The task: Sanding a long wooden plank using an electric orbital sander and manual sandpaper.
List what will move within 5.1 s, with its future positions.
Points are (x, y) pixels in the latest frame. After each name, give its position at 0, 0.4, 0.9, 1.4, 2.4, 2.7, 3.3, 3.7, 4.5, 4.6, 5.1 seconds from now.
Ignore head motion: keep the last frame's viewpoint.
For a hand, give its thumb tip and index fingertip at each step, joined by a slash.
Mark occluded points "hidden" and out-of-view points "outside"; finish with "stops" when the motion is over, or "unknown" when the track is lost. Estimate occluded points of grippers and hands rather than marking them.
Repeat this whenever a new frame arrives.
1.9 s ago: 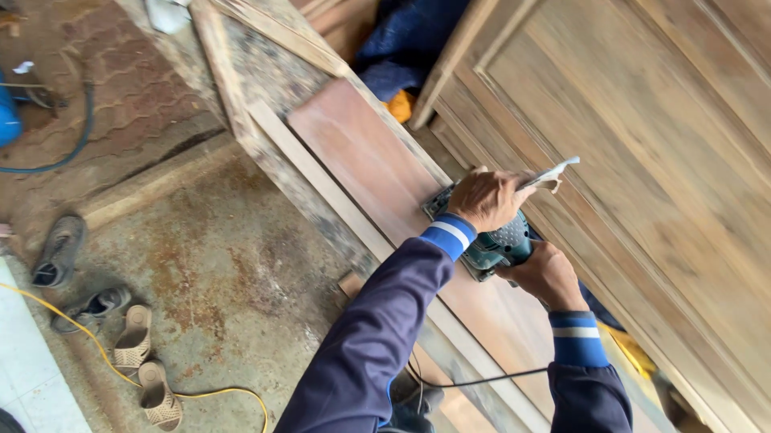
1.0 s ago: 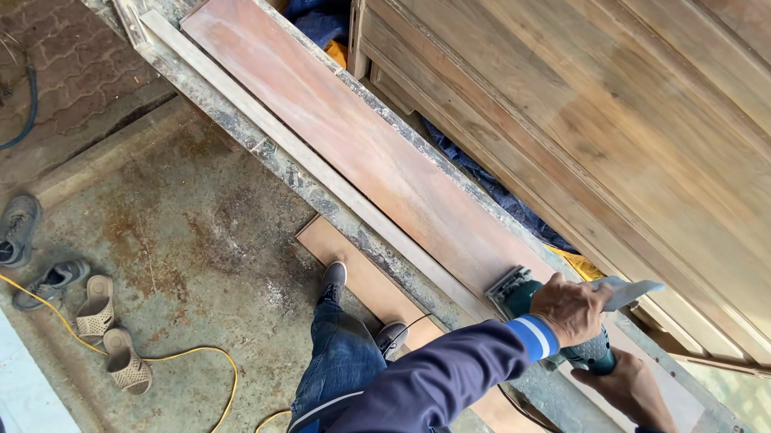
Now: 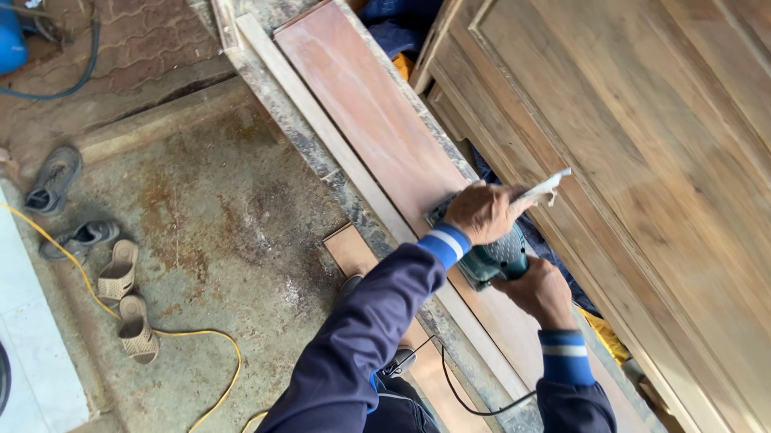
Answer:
teal electric orbital sander: (488, 247) (441, 194) (483, 288) (473, 298) (511, 351) (528, 362) (470, 275) (421, 204) (402, 161) (406, 170) (415, 157)
light blue folded sandpaper: (542, 186) (483, 119) (532, 229) (528, 249) (587, 319) (612, 344) (524, 220) (462, 131) (440, 83) (447, 92) (462, 87)
brown worn sandpaper: (545, 198) (486, 133) (539, 239) (531, 259) hidden hidden (525, 232) (464, 145) (442, 98) (448, 107) (462, 97)
left hand: (528, 201)/(536, 187) (464, 138)/(479, 123) (512, 250)/(530, 220) (504, 267)/(525, 235) (556, 336)/(577, 301) (573, 357)/(590, 337) (508, 237)/(516, 222) (443, 150)/(461, 137) (422, 101)/(430, 91) (428, 112)/(441, 100) (442, 102)/(459, 87)
right hand: (492, 281)/(509, 272) (448, 225)/(464, 212) (494, 323)/(506, 307) (486, 338)/(504, 324) (524, 398)/(543, 384) (539, 419)/(557, 407) (470, 309)/(493, 302) (423, 236)/(444, 225) (401, 193)/(419, 180) (406, 201)/(426, 191) (416, 192)/(434, 192)

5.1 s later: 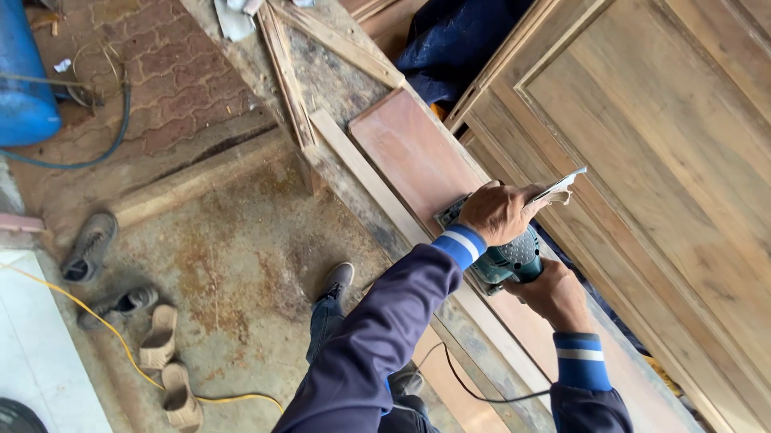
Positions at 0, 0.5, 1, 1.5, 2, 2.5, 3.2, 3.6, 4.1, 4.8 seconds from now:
teal electric orbital sander: (504, 250) (435, 180) (431, 173) (451, 205) (411, 179) (410, 197) (531, 310) (569, 371) (619, 431) outside
light blue folded sandpaper: (557, 186) (462, 72) (461, 59) (494, 100) (455, 82) (506, 157) (698, 330) (760, 396) (726, 370) (628, 416)
brown worn sandpaper: (558, 197) (463, 87) (462, 75) (491, 111) (458, 98) (497, 173) (687, 342) (709, 360) (734, 382) (669, 406)
left hand: (536, 201)/(552, 185) (449, 85)/(453, 87) (449, 72)/(455, 71) (477, 111)/(487, 104) (449, 97)/(450, 93) (498, 177)/(488, 170) (690, 342)/(675, 328) (747, 409)/(746, 394) (721, 382)/(715, 371) (591, 415)/(641, 419)
right hand: (506, 284)/(521, 281) (431, 177)/(445, 166) (421, 167)/(437, 159) (438, 195)/(453, 190) (424, 184)/(438, 169) (462, 251)/(468, 247) (624, 396)/(625, 387) outside outside outside

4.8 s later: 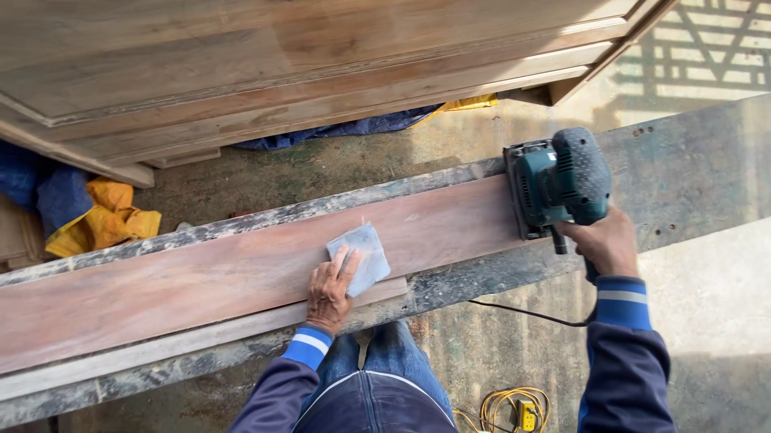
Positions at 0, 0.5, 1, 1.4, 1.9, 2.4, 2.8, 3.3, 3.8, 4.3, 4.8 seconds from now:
teal electric orbital sander: (560, 186) (588, 189) (591, 206) stops
light blue folded sandpaper: (360, 256) (309, 270) (266, 297) (259, 283) (251, 292) (240, 296) (245, 310) (254, 310) (279, 306) (296, 285) (296, 288)
brown worn sandpaper: (323, 243) (324, 290) (281, 309) (367, 266) (386, 272) (383, 275) (382, 277) (391, 273) (430, 264) (502, 247) (496, 200)
left hand: (344, 288)/(357, 253) (309, 290)/(315, 295) (263, 314)/(294, 304) (248, 284)/(247, 279) (259, 312)/(258, 296) (222, 291)/(212, 278) (218, 304)/(215, 285) (219, 334)/(241, 306) (265, 322)/(288, 289) (299, 314)/(309, 270) (296, 316)/(306, 274)
right hand: (559, 227)/(578, 223) (528, 232)/(556, 223) (282, 338)/(286, 303) (372, 283)/(371, 262) (370, 278)/(380, 268) (369, 279)/(376, 270) (364, 276)/(377, 264) (379, 276)/(389, 261) (413, 271)/(418, 256) (482, 249)/(501, 239) (469, 204)/(483, 190)

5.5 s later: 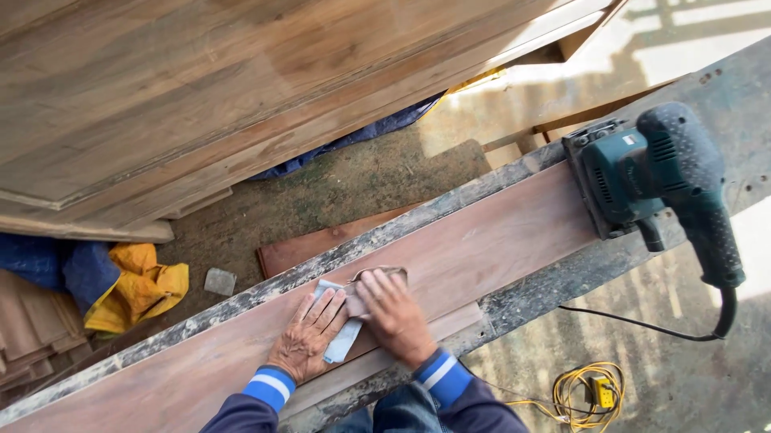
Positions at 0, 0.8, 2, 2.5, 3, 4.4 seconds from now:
light blue folded sandpaper: (336, 319) (281, 351) (284, 344) (463, 249) (393, 286) (525, 250)
brown worn sandpaper: (376, 286) (467, 218) (373, 319) (559, 230) (437, 308) (606, 276)
left hand: (336, 348)/(344, 305) (284, 379)/(293, 339) (291, 378)/(295, 331) (440, 277)/(475, 242) (379, 309)/(410, 279) (496, 263)/(544, 244)
right hand: (378, 304)/(369, 275) (439, 227)/(442, 212) (359, 334)/(363, 310) (537, 234)/(550, 218) (433, 311)/(436, 289) (609, 278)/(615, 261)

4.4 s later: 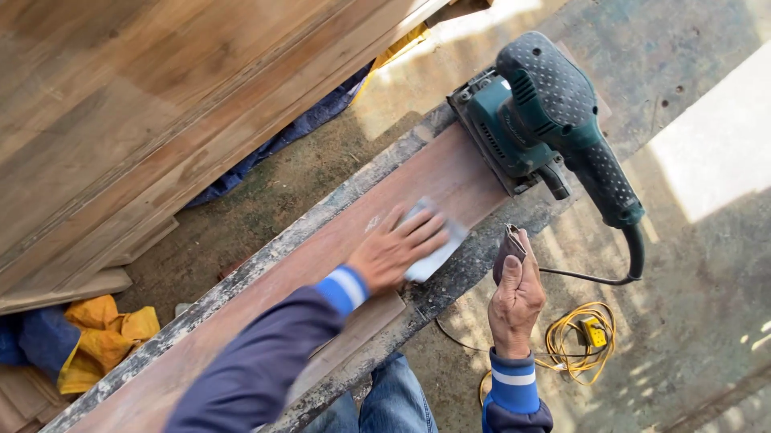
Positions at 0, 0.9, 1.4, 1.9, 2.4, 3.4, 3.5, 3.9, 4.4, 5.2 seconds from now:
light blue folded sandpaper: (432, 238) (389, 258) (384, 229) (372, 214) (429, 200) (201, 359) (198, 361) (201, 360) (209, 355) (373, 254)
brown worn sandpaper: (510, 254) (511, 280) (505, 283) (496, 283) (493, 280) (321, 278) (350, 242) (265, 295) (294, 287) (488, 311)
left hand: (407, 257)/(449, 229) (369, 287)/(405, 253) (373, 254)/(398, 218) (360, 246)/(386, 201) (424, 226)/(442, 186) (212, 381)/(210, 343) (211, 383)/(207, 344) (216, 388)/(210, 343) (216, 383)/(220, 335) (360, 291)/(388, 248)
right hand: (510, 256)/(518, 234) (519, 282)/(515, 267) (513, 284)/(505, 280) (504, 285)/(498, 278) (500, 281)/(497, 280) (312, 289)/(304, 267) (349, 254)/(336, 237) (260, 318)/(245, 291) (284, 309)/(267, 292) (498, 314)/(496, 293)

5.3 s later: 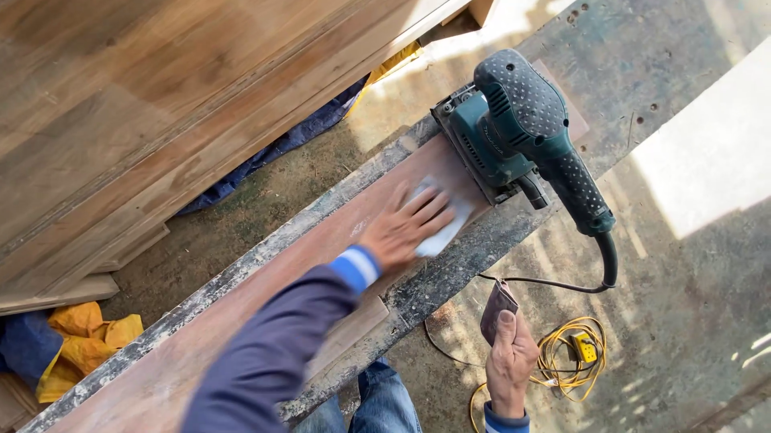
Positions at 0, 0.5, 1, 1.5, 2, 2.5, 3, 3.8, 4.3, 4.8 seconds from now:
light blue folded sandpaper: (438, 216) (408, 238) (241, 345) (157, 422) (152, 424) (171, 415) (308, 291) (226, 363) (211, 380) (205, 384)
brown worn sandpaper: (498, 312) (499, 313) (429, 270) (251, 322) (266, 313) (294, 297) (435, 203) (438, 203) (343, 284) (341, 328)
left hand: (419, 243)/(453, 210) (392, 264)/(428, 231) (227, 374)/(251, 333) outside/(165, 410) outside/(159, 406) outside/(176, 396) (301, 325)/(314, 282) (245, 384)/(228, 351) (230, 403)/(214, 365) (233, 410)/(210, 368)
right hand: (508, 315)/(499, 302) (508, 315)/(501, 306) (429, 282)/(431, 258) (256, 337)/(230, 322) (267, 322)/(245, 309) (301, 308)/(276, 292) (420, 212)/(425, 190) (419, 211)/(429, 189) (335, 305)/(331, 297) (331, 343)/(332, 337)

